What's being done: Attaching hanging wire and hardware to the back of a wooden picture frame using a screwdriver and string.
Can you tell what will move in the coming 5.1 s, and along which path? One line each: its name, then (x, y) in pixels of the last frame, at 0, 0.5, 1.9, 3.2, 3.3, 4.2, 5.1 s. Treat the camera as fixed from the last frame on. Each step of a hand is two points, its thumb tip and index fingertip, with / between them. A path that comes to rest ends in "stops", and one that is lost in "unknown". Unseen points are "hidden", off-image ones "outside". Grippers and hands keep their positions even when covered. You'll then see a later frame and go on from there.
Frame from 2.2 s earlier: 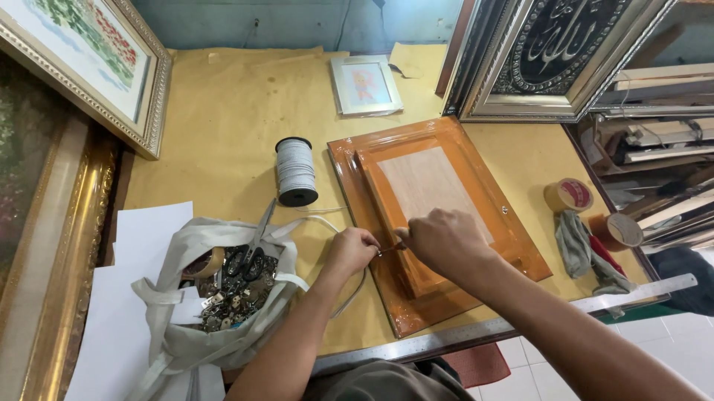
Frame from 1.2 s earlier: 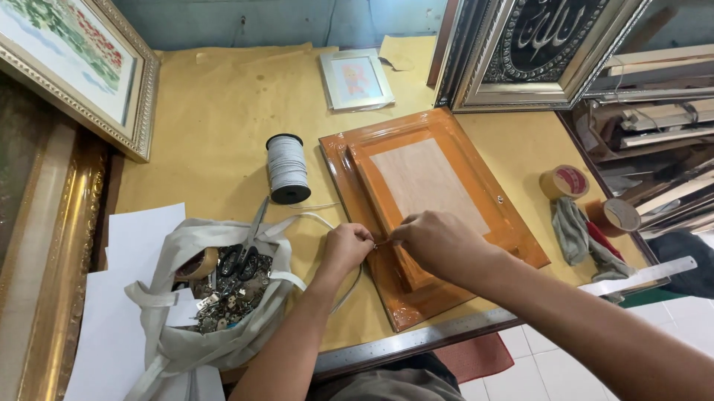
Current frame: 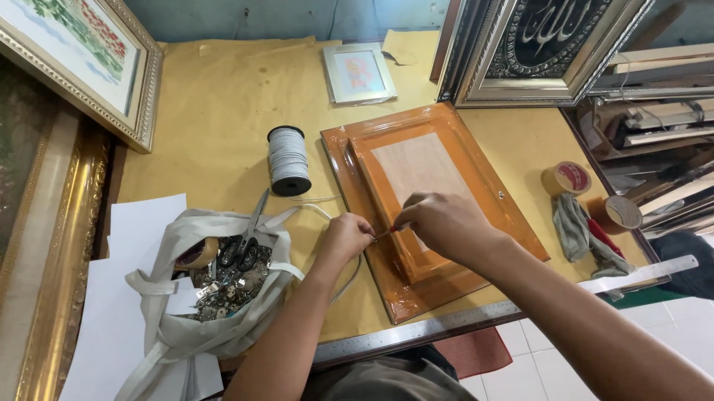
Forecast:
red and grey screwdriver: (399, 227) (382, 232) (395, 227) (402, 222) (403, 221) (401, 219) (397, 223)
right hand: (413, 223)/(399, 231) (392, 221)/(396, 221) (411, 218)/(393, 213) (404, 218)/(393, 209) (417, 210)/(404, 223) (397, 208)/(411, 218) (410, 221)/(401, 218)

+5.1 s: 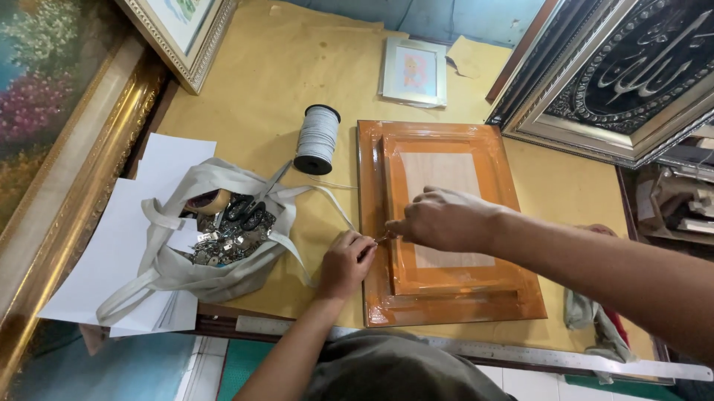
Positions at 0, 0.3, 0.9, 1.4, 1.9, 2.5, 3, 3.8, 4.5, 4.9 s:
right hand: (404, 237)/(397, 231) (404, 236)/(404, 217) (423, 236)/(391, 222) (415, 242)/(401, 211) (410, 231)/(412, 216) (400, 230)/(402, 205) (397, 227)/(399, 223) (401, 233)/(396, 235) (382, 240)/(386, 240) (401, 231)/(397, 232)

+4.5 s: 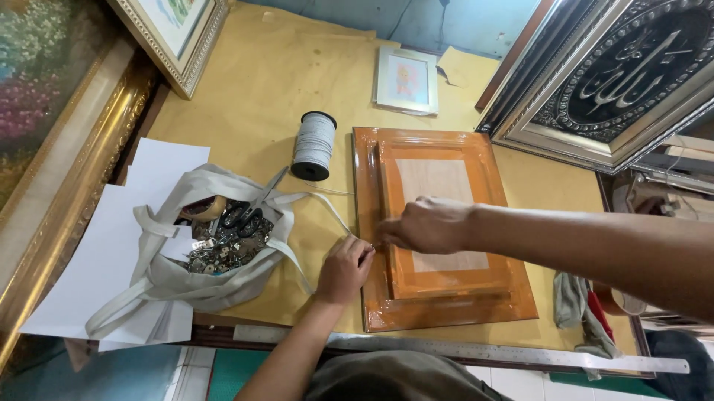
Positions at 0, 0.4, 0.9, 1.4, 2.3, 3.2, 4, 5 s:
red and grey screwdriver: (388, 235) (385, 239) (391, 232) (401, 231) (385, 240) (385, 240) (386, 241) (563, 244)
left hand: (371, 252)/(369, 252) (368, 255)/(367, 252) (369, 254)/(368, 251) (369, 254)/(369, 252) (368, 255)/(366, 252) (365, 253)/(363, 255) (365, 254)/(364, 253) (384, 251)/(386, 248)
right hand: (387, 241)/(389, 241) (406, 232)/(402, 233) (405, 227)/(396, 231) (407, 236)/(394, 212) (392, 255)/(374, 246) (391, 242)/(402, 229) (413, 258)/(390, 232) (554, 271)/(558, 246)

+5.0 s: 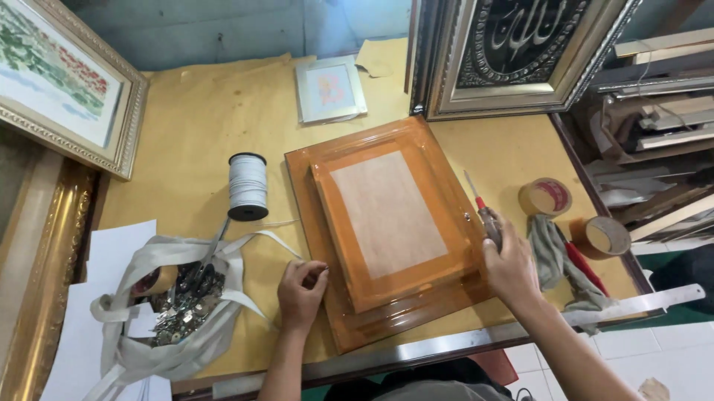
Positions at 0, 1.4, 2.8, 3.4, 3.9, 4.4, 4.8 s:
red and grey screwdriver: (484, 213) (499, 239) (495, 245) stops
spool of white string: (248, 186) (248, 186) (259, 187) (234, 201) (237, 207) stops
length of white string: hidden hidden (258, 227) (173, 137) (203, 100) (392, 247) (375, 252)
left hand: (324, 271)/(325, 267) (291, 239)/(298, 230) (252, 207)/(246, 204) (199, 182)/(174, 152) (104, 167)/(107, 160) (310, 292)/(311, 303) (290, 275)/(292, 280)
right hand: (490, 242)/(492, 213) (501, 253)/(509, 234) (277, 229)/(273, 241) (199, 138)/(184, 116) (330, 39)/(324, 39) (467, 185)/(465, 188) (462, 197)/(446, 190)

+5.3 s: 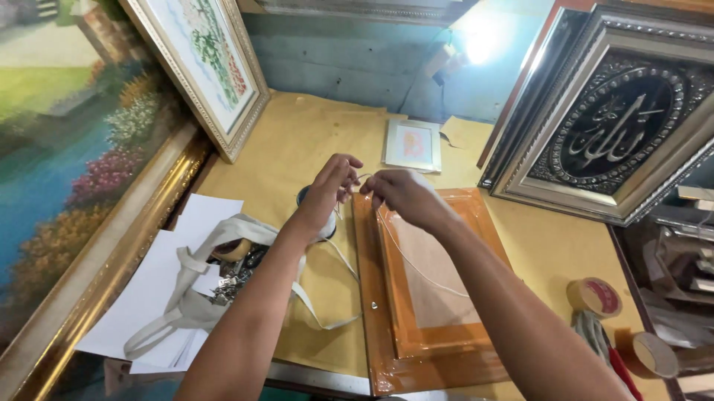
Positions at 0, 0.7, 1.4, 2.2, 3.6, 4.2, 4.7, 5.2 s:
length of white string: (396, 245) (345, 136) (381, 242) (389, 275) (322, 238) (335, 274) (336, 260) (393, 268)
red utility knife: (624, 373) (624, 373) (618, 352) (607, 281) (378, 193) (423, 220) (538, 259) (547, 280)
left hand: (346, 161)/(357, 165) (285, 136)/(286, 142) (342, 163)/(352, 161) (354, 210)/(343, 198) (344, 194)/(349, 153) (376, 210)/(372, 222) (390, 220)/(384, 194) (470, 247)/(469, 248)
right hand: (368, 180)/(363, 196) (509, 140)/(504, 150) (618, 358)/(615, 349) (612, 289)/(610, 280) (369, 203)/(381, 178) (416, 227)/(427, 211) (539, 270)/(547, 256) (492, 253)/(480, 245)

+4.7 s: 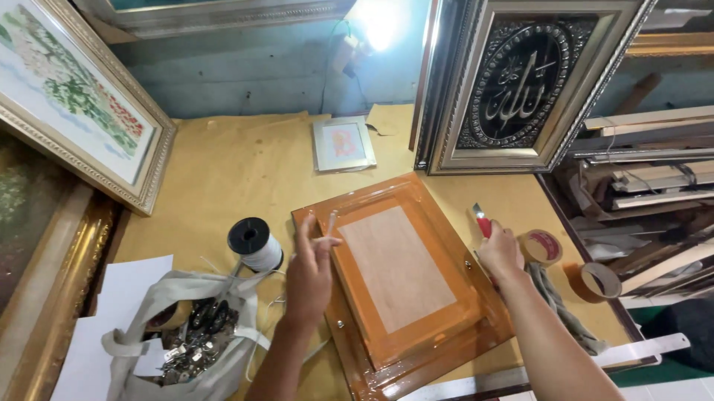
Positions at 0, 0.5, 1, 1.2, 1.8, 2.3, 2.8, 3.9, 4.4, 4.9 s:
length of white string: (277, 303) (342, 288) (391, 250) (427, 216) (431, 279) (424, 289) (421, 289) (424, 288) (424, 287) (361, 320)
red utility knife: (484, 225) (496, 242) stops
left hand: (323, 243)/(311, 215) (414, 242)/(413, 242) (386, 256)/(393, 262) (368, 243)/(362, 219) (339, 326)/(337, 319) (335, 329)/(332, 322) (333, 329)/(331, 322) (333, 329)/(331, 324) (332, 324)/(330, 321) (301, 304)/(306, 300)
right hand: (485, 239)/(490, 222) (436, 242)/(424, 235) (441, 201)/(435, 201) (524, 157)/(523, 159) (353, 324)/(357, 319) (347, 334)/(352, 333) (344, 338)/(349, 335) (340, 332)/(343, 329) (340, 326)/(342, 321) (360, 334)/(371, 331)

